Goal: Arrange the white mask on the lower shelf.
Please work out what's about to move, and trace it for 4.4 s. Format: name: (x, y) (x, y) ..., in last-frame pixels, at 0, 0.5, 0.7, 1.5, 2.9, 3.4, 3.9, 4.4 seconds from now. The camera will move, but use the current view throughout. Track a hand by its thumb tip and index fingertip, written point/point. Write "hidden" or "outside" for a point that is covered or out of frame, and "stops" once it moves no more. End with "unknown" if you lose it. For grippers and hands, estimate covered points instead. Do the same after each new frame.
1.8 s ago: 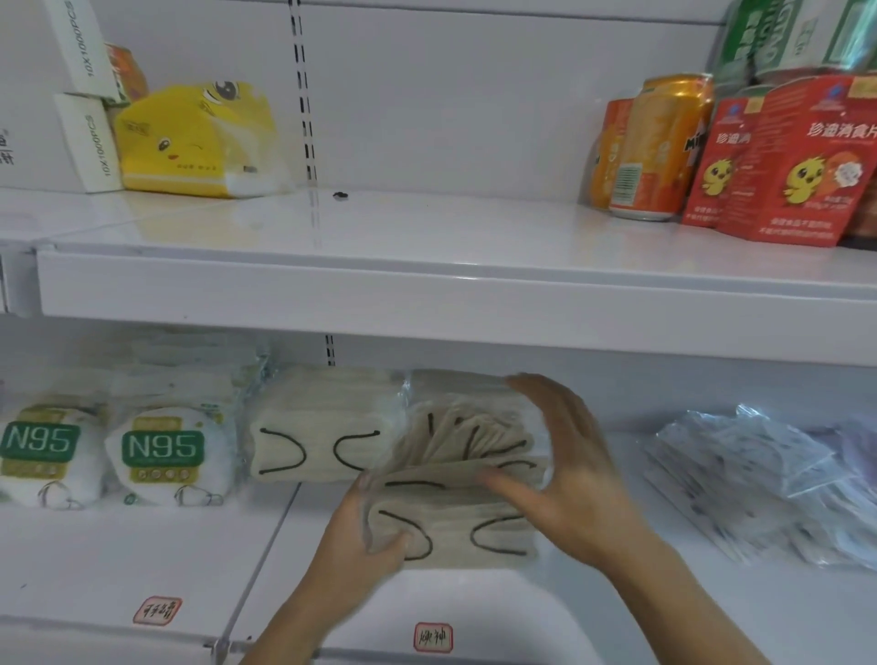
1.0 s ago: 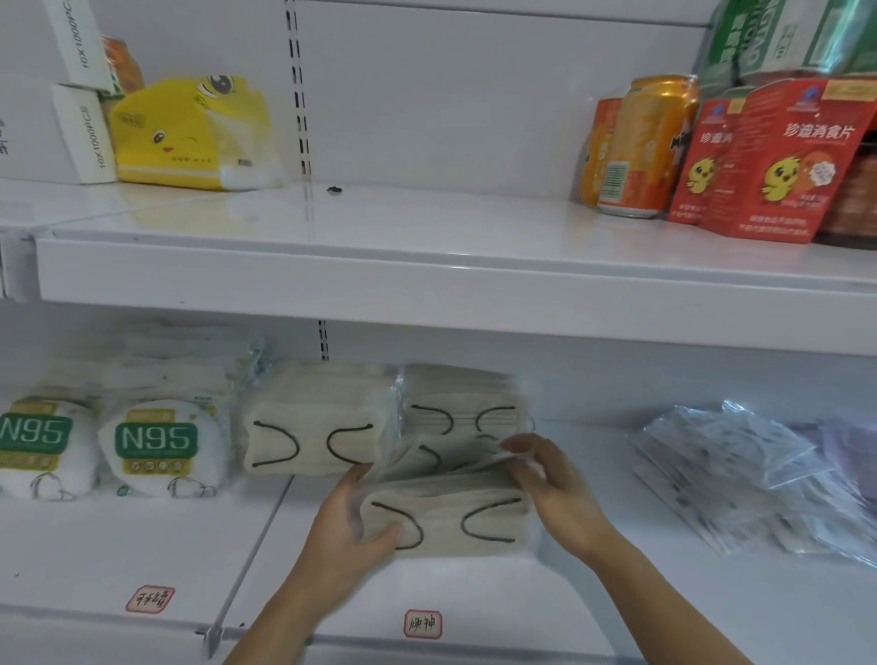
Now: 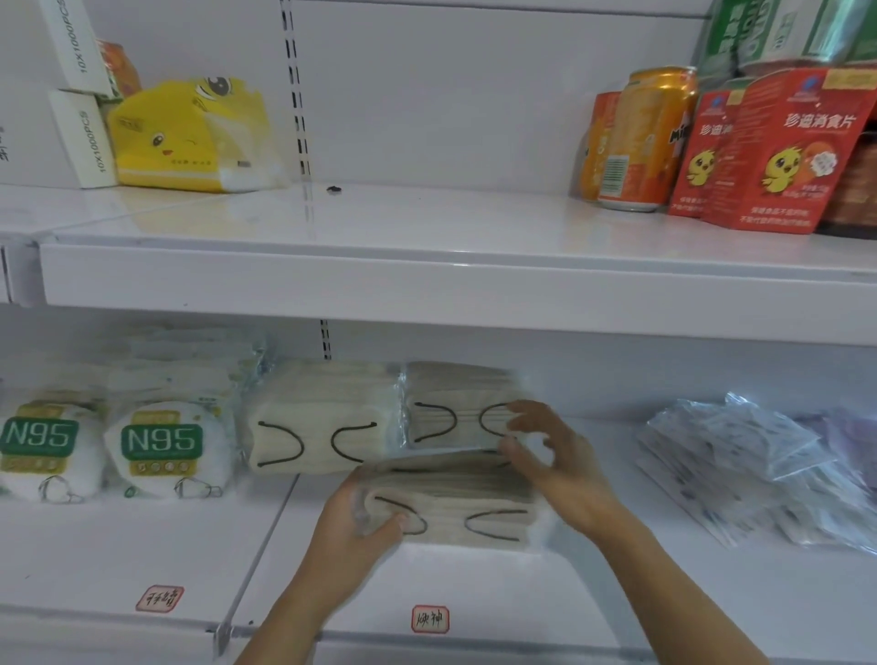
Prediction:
stack of beige masks with black loops: (449, 500) (457, 501) (459, 503) (436, 512) (490, 433) (463, 431) stops
left hand: (404, 519)/(400, 470) (406, 518)/(401, 467) (411, 522)/(408, 475) (360, 539)/(370, 476) (419, 472)/(417, 439) (429, 509)/(429, 483) (426, 512)/(428, 472) (423, 511)/(423, 480)
right hand: (493, 446)/(500, 413) (520, 546)/(519, 444) (515, 552)/(523, 447) (494, 543)/(507, 486) (536, 455)/(559, 438) (506, 440)/(518, 422) (548, 381)/(531, 387) (546, 379)/(526, 391)

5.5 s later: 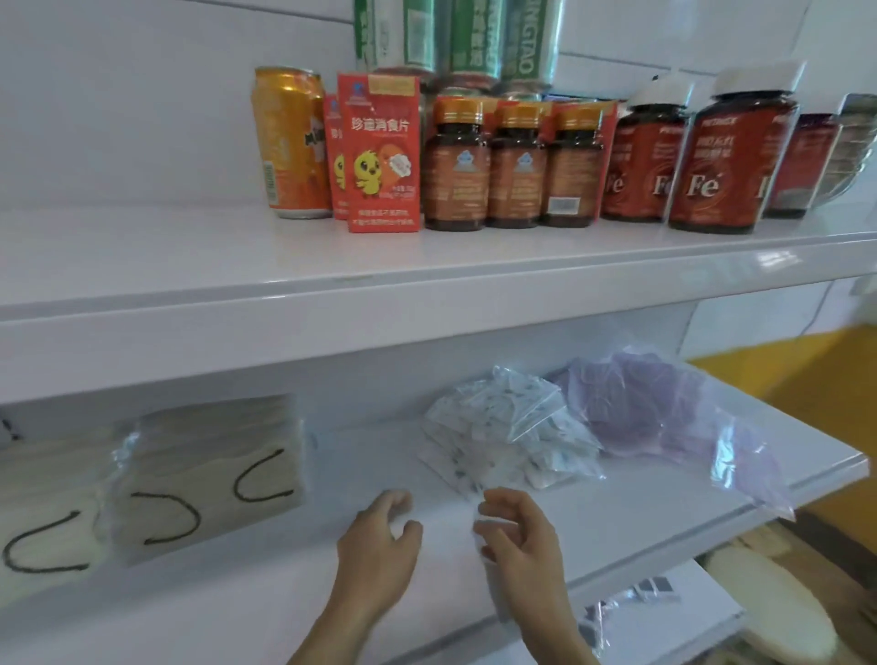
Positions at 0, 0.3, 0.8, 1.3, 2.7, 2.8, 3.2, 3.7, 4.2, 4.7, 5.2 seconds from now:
bunch of white patterned masks: (500, 418) (505, 425) (505, 412) (490, 422) (380, 485) (381, 486) (375, 489) (364, 520) (354, 531) stops
left hand: (414, 526)/(418, 504) (472, 451)/(482, 455) (530, 406)/(510, 420) (510, 425)/(489, 414) (361, 556)/(318, 454) (360, 557)/(307, 462) (333, 560)/(293, 457) (333, 565)/(306, 503) (309, 579)/(293, 509) (301, 569)/(287, 501) (280, 583)/(272, 509)
right hand: (480, 532)/(481, 506) (552, 480)/(549, 462) (564, 470)/(555, 436) (574, 455)/(587, 424) (418, 512)/(412, 491) (417, 512)/(413, 491) (408, 525)/(418, 476) (394, 538)/(409, 456) (387, 555)/(393, 499) (397, 548)/(400, 484) (403, 542)/(402, 481)

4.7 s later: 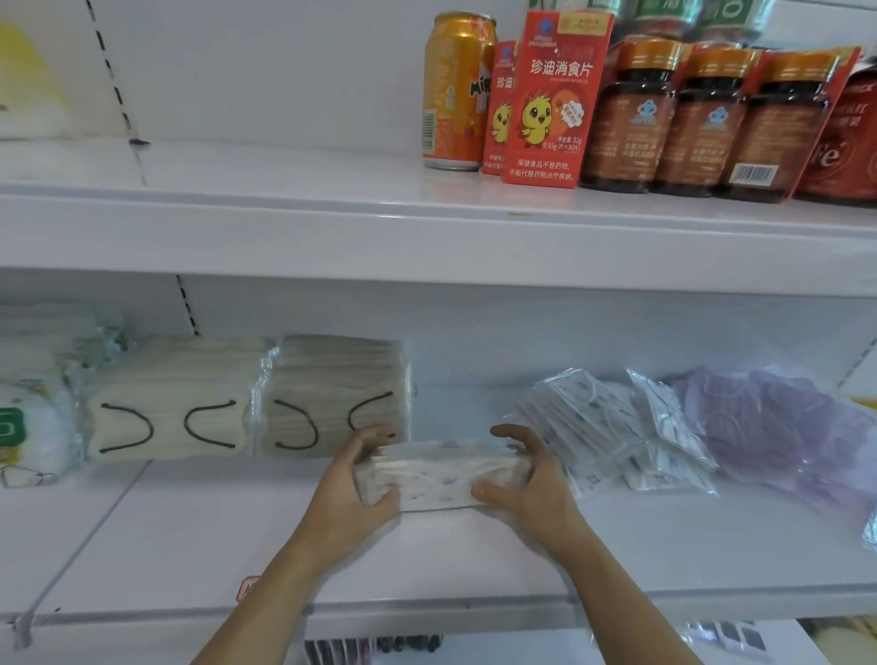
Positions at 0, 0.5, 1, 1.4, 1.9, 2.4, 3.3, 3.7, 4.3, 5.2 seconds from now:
bunch of white patterned masks: (441, 476) (442, 476) (440, 471) (434, 467) (435, 467) (443, 469) (470, 475) (482, 486) stops
cream mask with black loops: hidden hidden hidden hidden hidden hidden (543, 460) (559, 407) (498, 437) (247, 442)
left hand: (398, 493)/(394, 432) (377, 500)/(381, 435) (379, 497)/(379, 433) (378, 493)/(384, 452) (393, 487)/(379, 440) (413, 486)/(391, 448) (455, 483)/(436, 440) (448, 474)/(421, 431) (437, 433)/(440, 411) (142, 442)/(149, 441)
right hand: (482, 503)/(494, 445) (489, 499)/(497, 443) (492, 497)/(505, 434) (490, 475)/(504, 444) (497, 467)/(511, 468) (521, 408)/(525, 437) (523, 421)/(549, 449) (621, 359)/(612, 371) (544, 415)/(544, 405) (326, 441)/(325, 446)

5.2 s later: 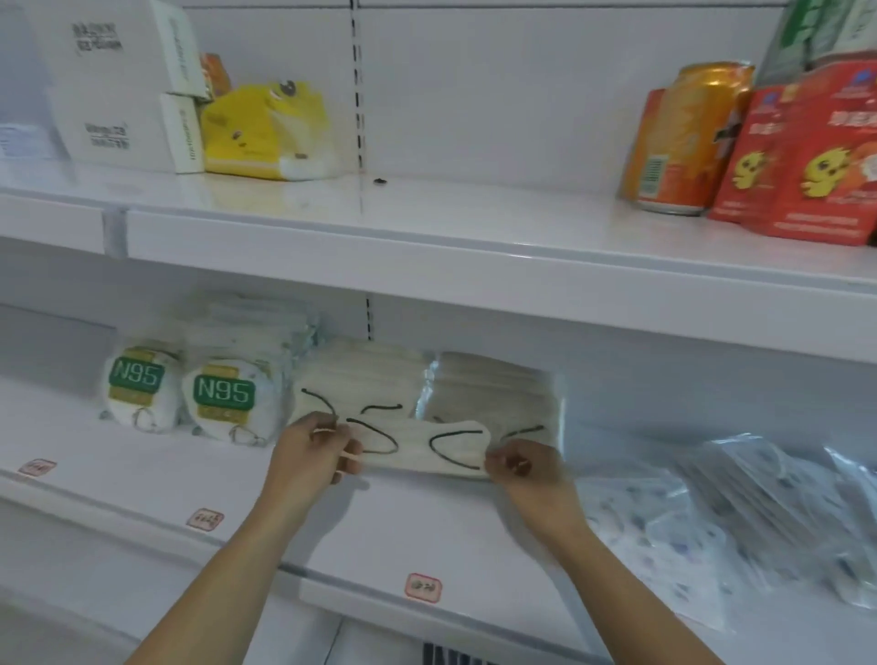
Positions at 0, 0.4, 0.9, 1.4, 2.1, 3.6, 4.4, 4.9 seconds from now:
bunch of white patterned masks: (651, 542) (651, 542) (651, 542) (651, 542) (639, 514) (658, 516) stops
cream mask with black loops: (415, 446) (356, 414) stops
left hand: (342, 429)/(347, 429) (303, 403)/(296, 386) (339, 470)/(344, 436) (474, 510)/(484, 487) (635, 524)/(603, 479) (641, 541)/(605, 480) (598, 533)/(614, 489) (654, 556)/(610, 490)
right hand: (488, 460)/(489, 466) (411, 433)/(415, 461) (404, 434)/(418, 432) (608, 500)/(605, 491) (685, 527)/(684, 490) (694, 544)/(709, 498) (719, 544)/(720, 504) (733, 516)/(734, 517)

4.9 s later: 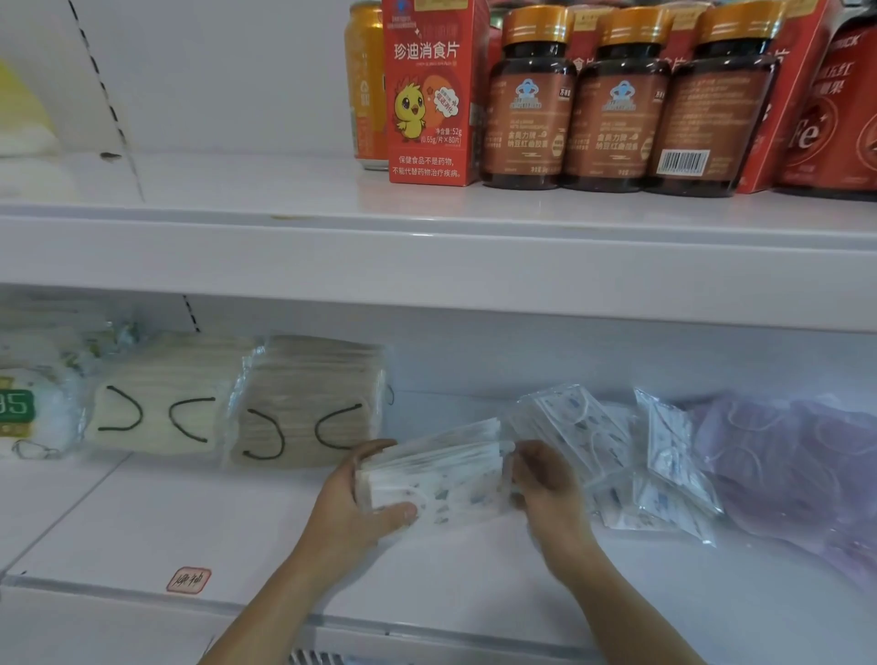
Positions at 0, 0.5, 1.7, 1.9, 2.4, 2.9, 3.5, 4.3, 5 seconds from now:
bunch of white patterned masks: (436, 480) (451, 482) (462, 497) (462, 497) (462, 497) (462, 497) (462, 497) (462, 497) (447, 485)
beige mask with black loops: hidden (540, 448) (320, 431) (204, 437) (133, 434) (270, 425) (292, 425) stops
left hand: (414, 512)/(393, 454) (423, 495)/(410, 439) (231, 465)/(223, 474) (90, 461)/(123, 461) (50, 459)/(72, 439) (199, 445)/(209, 432) (234, 470)/(230, 471) (269, 496)/(284, 479) (437, 490)/(382, 428)
right hand: (512, 463)/(506, 463) (544, 428)/(537, 424) (411, 447)/(374, 455) (302, 440)/(267, 441) (212, 432)/(197, 427) (340, 434)/(330, 410) (321, 481)/(321, 472) (395, 492)/(375, 467) (491, 511)/(479, 467)

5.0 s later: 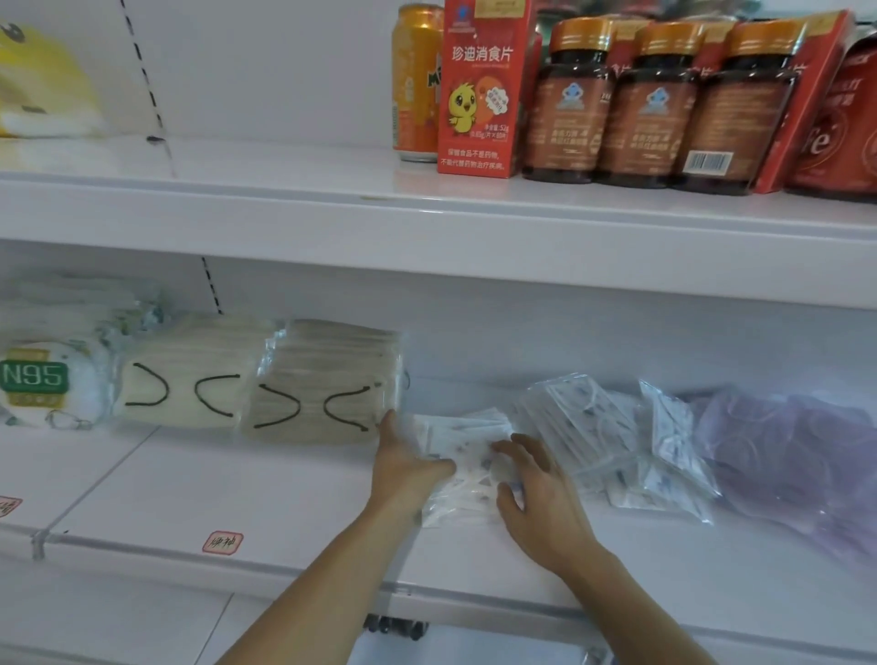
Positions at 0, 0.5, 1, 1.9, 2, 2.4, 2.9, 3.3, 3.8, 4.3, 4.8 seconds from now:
bunch of white patterned masks: (463, 463) (474, 458) (451, 464) (439, 456) (438, 455) (439, 452) (465, 378) (455, 377) stops
left hand: (455, 468)/(401, 409) (440, 468)/(441, 432) (409, 473)/(411, 427) (393, 477)/(399, 430) (387, 476)/(393, 429) (391, 467)/(397, 445) (360, 460)/(370, 458) (379, 475)/(398, 473) (406, 492)/(434, 481) (547, 420)/(546, 424) (603, 402)/(592, 419)
right hand: (504, 488)/(493, 447) (496, 491)/(528, 422) (485, 477)/(499, 444) (482, 472)/(493, 427) (489, 479)/(487, 437) (475, 466)/(483, 425) (487, 392)/(505, 376) (472, 386)/(501, 367) (515, 412)/(534, 372) (650, 477)/(658, 443) (661, 476)/(644, 450)

